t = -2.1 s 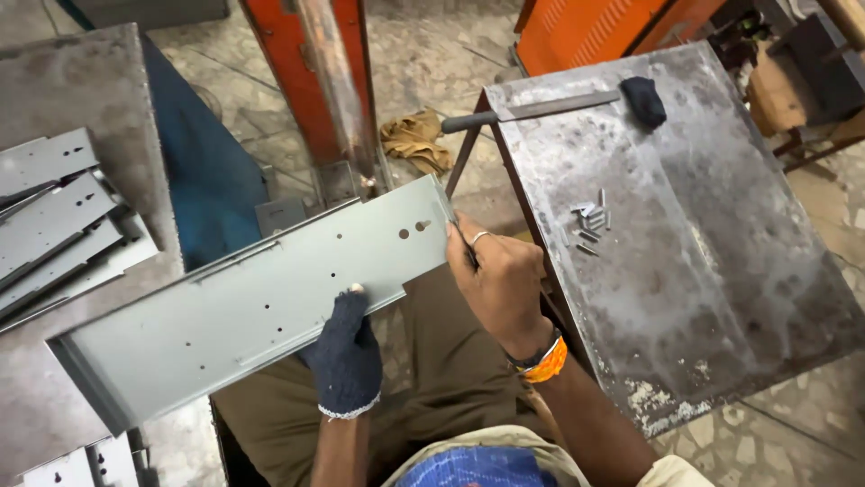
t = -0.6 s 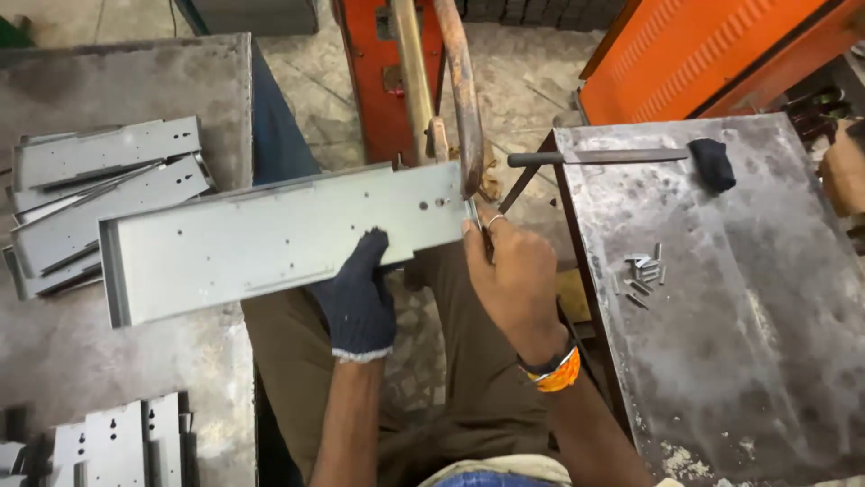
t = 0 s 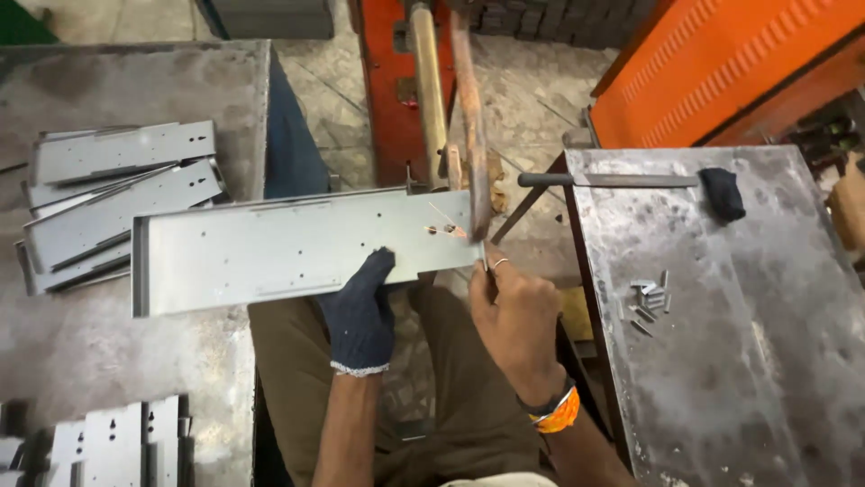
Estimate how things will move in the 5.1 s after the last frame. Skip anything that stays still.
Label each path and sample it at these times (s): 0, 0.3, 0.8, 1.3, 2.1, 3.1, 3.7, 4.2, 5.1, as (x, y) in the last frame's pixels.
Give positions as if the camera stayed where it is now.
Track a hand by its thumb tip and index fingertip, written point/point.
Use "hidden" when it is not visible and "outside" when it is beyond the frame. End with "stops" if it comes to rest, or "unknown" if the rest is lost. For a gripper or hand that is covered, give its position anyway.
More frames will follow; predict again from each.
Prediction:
grey sheet-metal tray panel: (305, 249) (276, 265) (174, 391) (200, 421) outside stops
grey sheet-metal tray panel: (122, 211) (122, 211) (122, 211) (122, 211) (122, 211) (129, 202) (137, 220) (333, 261) (477, 278)
small flat metal strip: (485, 260) (468, 262) (385, 276) (349, 328) (360, 307) (356, 271) (394, 276) (552, 268) (628, 278)
left hand: (373, 284)/(387, 253) (359, 299)/(372, 270) (306, 312)/(298, 300) (237, 380)/(227, 376) (219, 302)/(224, 294) (169, 205)/(183, 217) (173, 242)/(186, 240) (349, 265)/(362, 254) (481, 308)/(487, 297)
right hand: (480, 262)/(482, 240) (463, 268)/(468, 253) (395, 299)/(410, 305) (367, 327)/(370, 324) (377, 312)/(372, 307) (372, 273)/(367, 271) (411, 284)/(408, 279) (546, 279)/(547, 276) (627, 285)/(637, 280)

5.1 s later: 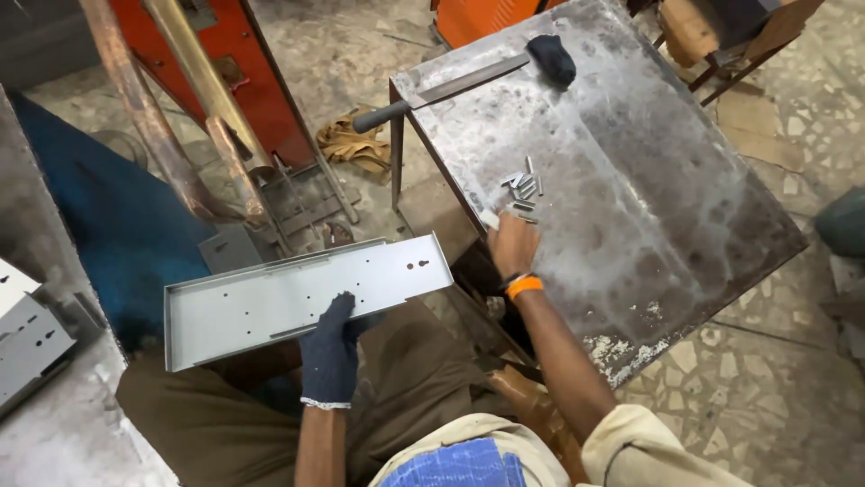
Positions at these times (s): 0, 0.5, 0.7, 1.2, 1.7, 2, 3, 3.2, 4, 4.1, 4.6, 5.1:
grey sheet-metal tray panel: (305, 298) (296, 302) (269, 319) (242, 336) (226, 346) (220, 347) outside outside outside outside outside outside
small flat metal strip: (491, 219) (449, 230) (399, 265) (326, 292) (310, 307) (313, 307) (296, 260) (273, 251) (276, 257) (279, 261) (260, 232) (264, 250)
left hand: (344, 316)/(351, 301) (345, 321)/(354, 298) (345, 327)/(356, 298) (327, 334)/(336, 307) (319, 342)/(324, 309) (317, 336)/(323, 306) (232, 349)/(229, 315) (213, 348)/(209, 315) (211, 355)/(209, 320) (223, 361)/(219, 326) (195, 320)/(188, 288) (201, 326)/(192, 296)
right hand: (492, 226)/(499, 217) (448, 229)/(446, 229) (378, 268)/(396, 267) (344, 290)/(336, 279) (325, 314)/(323, 297) (329, 313)/(327, 303) (279, 252)/(282, 230) (256, 245)/(263, 227) (258, 250)/(269, 240) (263, 257)/(281, 257) (251, 243)/(273, 234) (254, 262)/(265, 246)

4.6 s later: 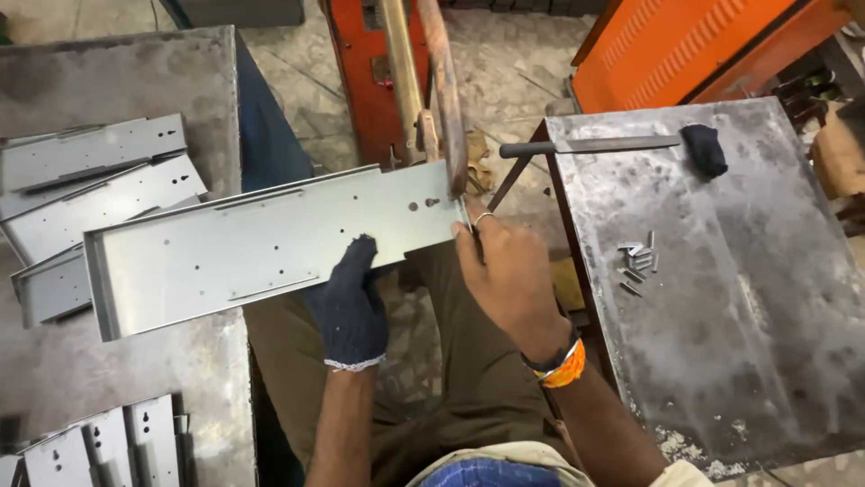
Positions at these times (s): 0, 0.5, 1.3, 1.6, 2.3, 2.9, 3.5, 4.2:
grey sheet-metal tray panel: (277, 249) (277, 248) (129, 408) outside outside stops
grey sheet-metal tray panel: (57, 287) (57, 287) (57, 287) (57, 287) (57, 287) (118, 276) (447, 279) (472, 282)
small flat metal strip: (465, 216) (464, 234) (348, 330) (315, 359) (320, 298) (367, 279) (609, 276) hidden
left hand: (361, 273)/(370, 243) (359, 280)/(365, 251) (258, 339)/(248, 323) (197, 418)/(192, 416) (180, 278)/(181, 277) (178, 290)/(184, 289) (433, 299)/(432, 279) (447, 316)/(450, 290)
right hand: (457, 224)/(472, 221) (455, 243)/(463, 230) (366, 339)/(365, 331) (328, 346)/(343, 348) (332, 310)/(335, 300) (380, 293)/(375, 282) (591, 275)/(601, 280) (647, 221)/(665, 219)

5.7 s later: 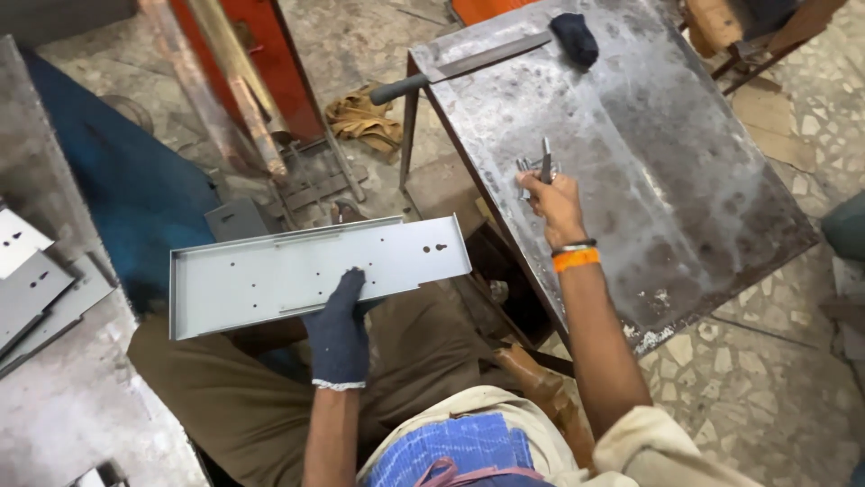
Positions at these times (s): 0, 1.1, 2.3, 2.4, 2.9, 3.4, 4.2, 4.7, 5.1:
grey sheet-metal tray panel: (318, 276) (315, 276) (284, 294) (281, 293) (257, 303) (175, 315) (72, 315) (91, 321) (78, 293)
small flat metal strip: (546, 165) (460, 215) (348, 273) (349, 270) (425, 219) (380, 231) (306, 212) (315, 222) (303, 199)
left hand: (354, 302)/(359, 275) (358, 303)/(368, 272) (343, 305)/(348, 274) (344, 311)/(349, 276) (327, 330)/(323, 290) (290, 313)/(284, 289) (232, 315)/(216, 276) (236, 310)/(230, 281) (222, 293)/(209, 262)
right hand: (521, 178)/(524, 180) (445, 216)/(457, 215) (364, 279)/(362, 271) (369, 274)/(366, 265) (425, 219)/(443, 200) (367, 219)/(373, 205) (287, 207)/(293, 191) (302, 217)/(316, 213) (292, 212)/(322, 217)

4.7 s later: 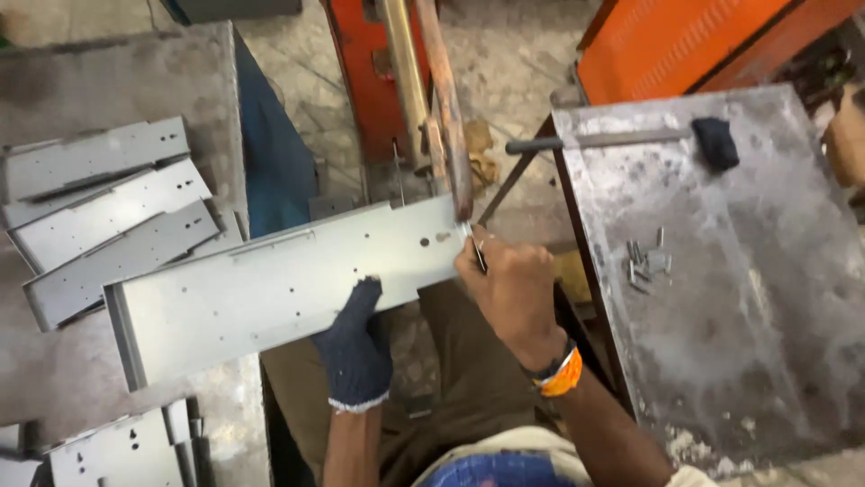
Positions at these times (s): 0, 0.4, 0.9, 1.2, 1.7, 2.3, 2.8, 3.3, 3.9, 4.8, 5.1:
grey sheet-metal tray panel: (286, 289) (293, 265) (278, 257) (284, 247) (292, 249) outside outside stops
grey sheet-metal tray panel: (119, 257) (119, 257) (119, 257) (119, 257) (119, 257) (119, 257) (119, 257) (119, 257) (143, 279) (404, 270) (438, 277)
small flat metal strip: (476, 249) (475, 227) (469, 236) (469, 238) (472, 249) (288, 362) (287, 362) (273, 325) (316, 295) (626, 260) (665, 254)
left hand: (370, 306)/(376, 279) (365, 288)/(367, 259) (354, 272)/(358, 251) (351, 273)/(356, 247) (356, 278)/(358, 253) (184, 446)/(185, 437) (161, 466)/(165, 460) (187, 291)/(193, 287) (177, 279)/(190, 281) (433, 300)/(433, 286) (457, 326)/(473, 295)
right hand: (467, 242)/(476, 240) (465, 236)/(485, 246) (461, 239)/(466, 221) (460, 240)/(463, 221) (459, 249)/(468, 235) (308, 371)/(321, 362) (303, 370)/(314, 364) (282, 334)/(285, 334) (321, 303)/(324, 304) (613, 279)/(613, 272) (651, 258)/(660, 259)

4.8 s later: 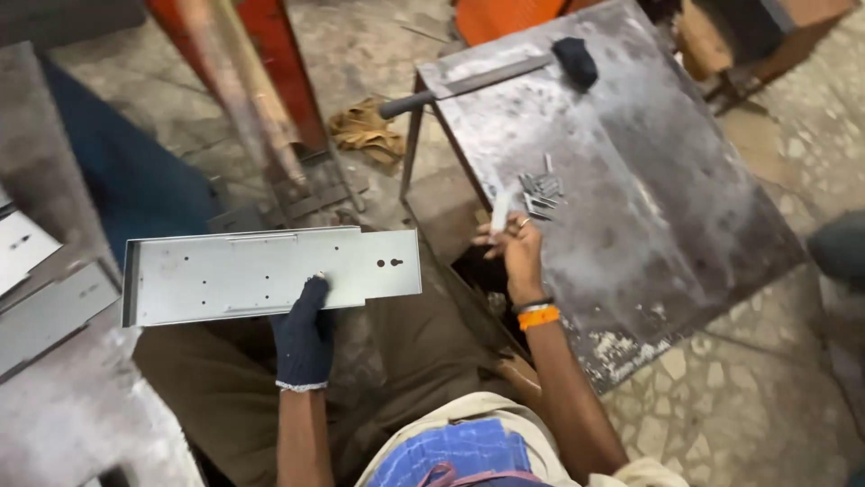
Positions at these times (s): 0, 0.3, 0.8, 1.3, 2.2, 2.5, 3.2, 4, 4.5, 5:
grey sheet-metal tray panel: (273, 275) (343, 266) (322, 269) (237, 308) (205, 325) (175, 337) outside outside outside outside
small flat metal strip: (501, 210) (544, 195) (462, 222) (372, 250) (394, 242) (412, 238) (327, 232) (325, 242) (315, 218) (315, 223)
left hand: (318, 297)/(319, 282) (351, 315)/(357, 281) (362, 279)/(355, 262) (347, 298)/(347, 283) (336, 312)/(340, 284) (323, 330)/(326, 292) (257, 313)/(254, 289) (260, 316)/(256, 292) (240, 288)/(237, 262) (233, 282)/(230, 255)
right hand: (493, 231)/(493, 224) (532, 202)/(541, 201) (464, 217)/(465, 219) (379, 266)/(382, 256) (401, 256)/(404, 248) (408, 237)/(421, 216) (312, 226)/(314, 206) (308, 235)/(311, 215) (304, 223)/(311, 202) (301, 237)/(305, 200)

